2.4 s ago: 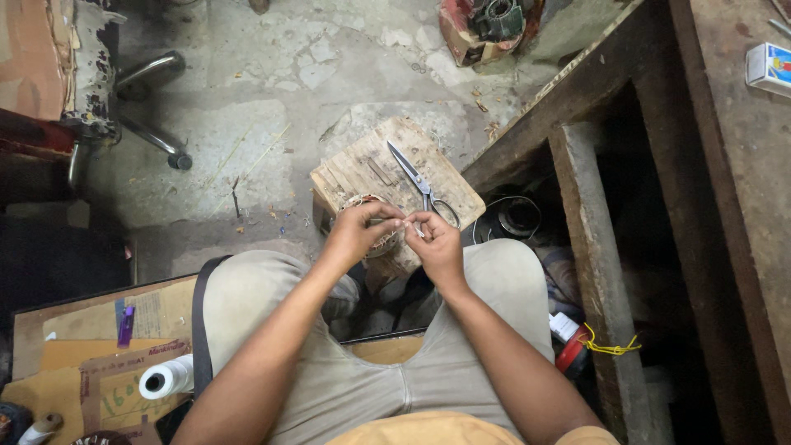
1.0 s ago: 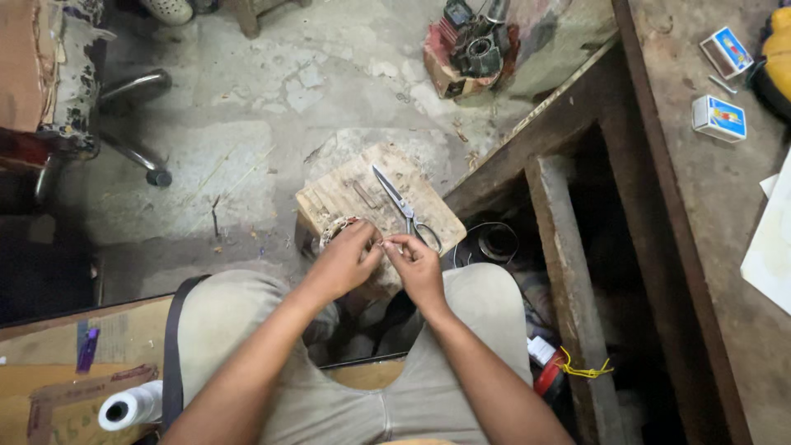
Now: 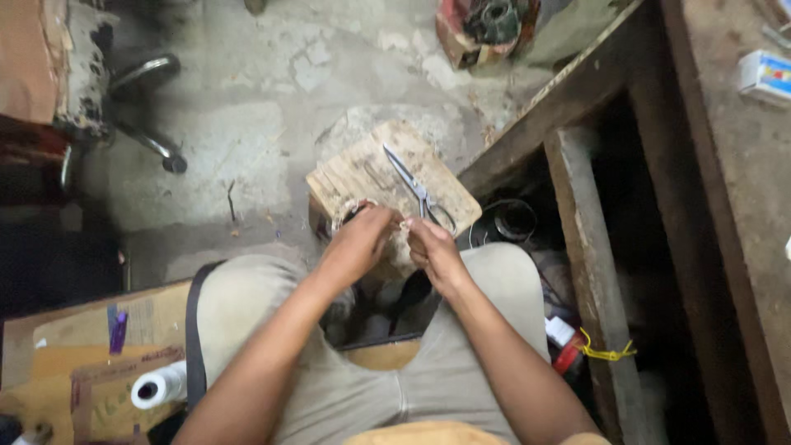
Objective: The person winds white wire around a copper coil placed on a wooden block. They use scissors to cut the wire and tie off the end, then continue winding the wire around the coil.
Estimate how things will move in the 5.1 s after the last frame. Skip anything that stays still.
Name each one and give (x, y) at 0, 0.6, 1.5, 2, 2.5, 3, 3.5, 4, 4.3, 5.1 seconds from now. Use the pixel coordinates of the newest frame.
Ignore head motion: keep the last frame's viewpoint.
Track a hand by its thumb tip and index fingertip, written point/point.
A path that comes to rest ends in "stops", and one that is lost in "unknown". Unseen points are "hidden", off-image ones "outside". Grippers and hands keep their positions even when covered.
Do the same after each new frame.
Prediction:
white binding thread: (403, 224) (402, 224) (396, 223) (393, 220) (396, 215) (394, 213) (389, 212) (395, 212) (392, 218) (397, 220)
left hand: (391, 230)/(393, 220) (395, 227)/(392, 218) (393, 227)/(391, 224) (388, 220)/(387, 223) (387, 211)/(395, 219) (390, 217)/(395, 218) (385, 213)/(380, 206) (387, 219)/(387, 207) (392, 224)/(387, 211) (394, 224)/(388, 214)
right hand: (413, 219)/(411, 227) (408, 227)/(405, 231) (404, 223)/(400, 223) (397, 225)/(395, 220) (404, 220)/(402, 214) (400, 218)/(397, 210) (396, 219)/(395, 214) (402, 218)/(398, 214) (401, 222)/(398, 218) (406, 224)/(401, 224)

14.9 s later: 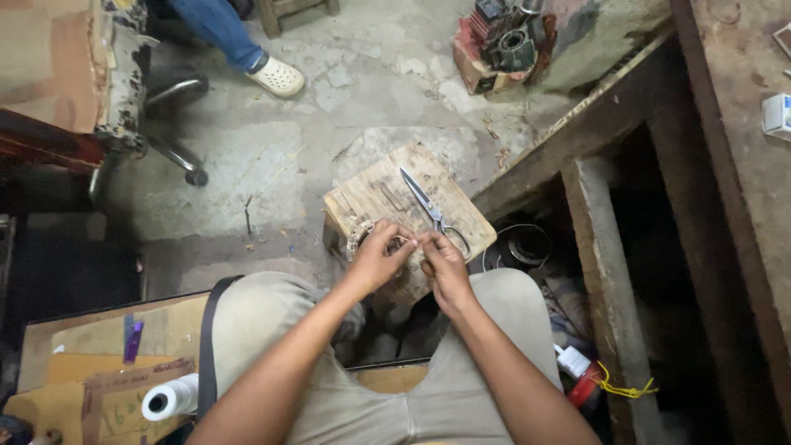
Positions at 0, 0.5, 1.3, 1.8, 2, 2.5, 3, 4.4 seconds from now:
white binding thread: (414, 241) (414, 243) (419, 247) (421, 246) (422, 246) (422, 247) (393, 235) (422, 220)
left hand: (413, 246)/(410, 239) (413, 246)/(411, 253) (415, 258)/(420, 250) (418, 261)/(417, 254) (419, 262)/(419, 256) (423, 270)/(425, 254) (374, 231)/(364, 235) (317, 194)/(319, 191)
right hand: (428, 239)/(423, 240) (424, 239)/(420, 240) (429, 241)/(422, 244) (429, 241)/(425, 242) (429, 242)/(426, 243) (429, 245)/(423, 243) (432, 244)/(428, 242) (490, 201)/(493, 196)

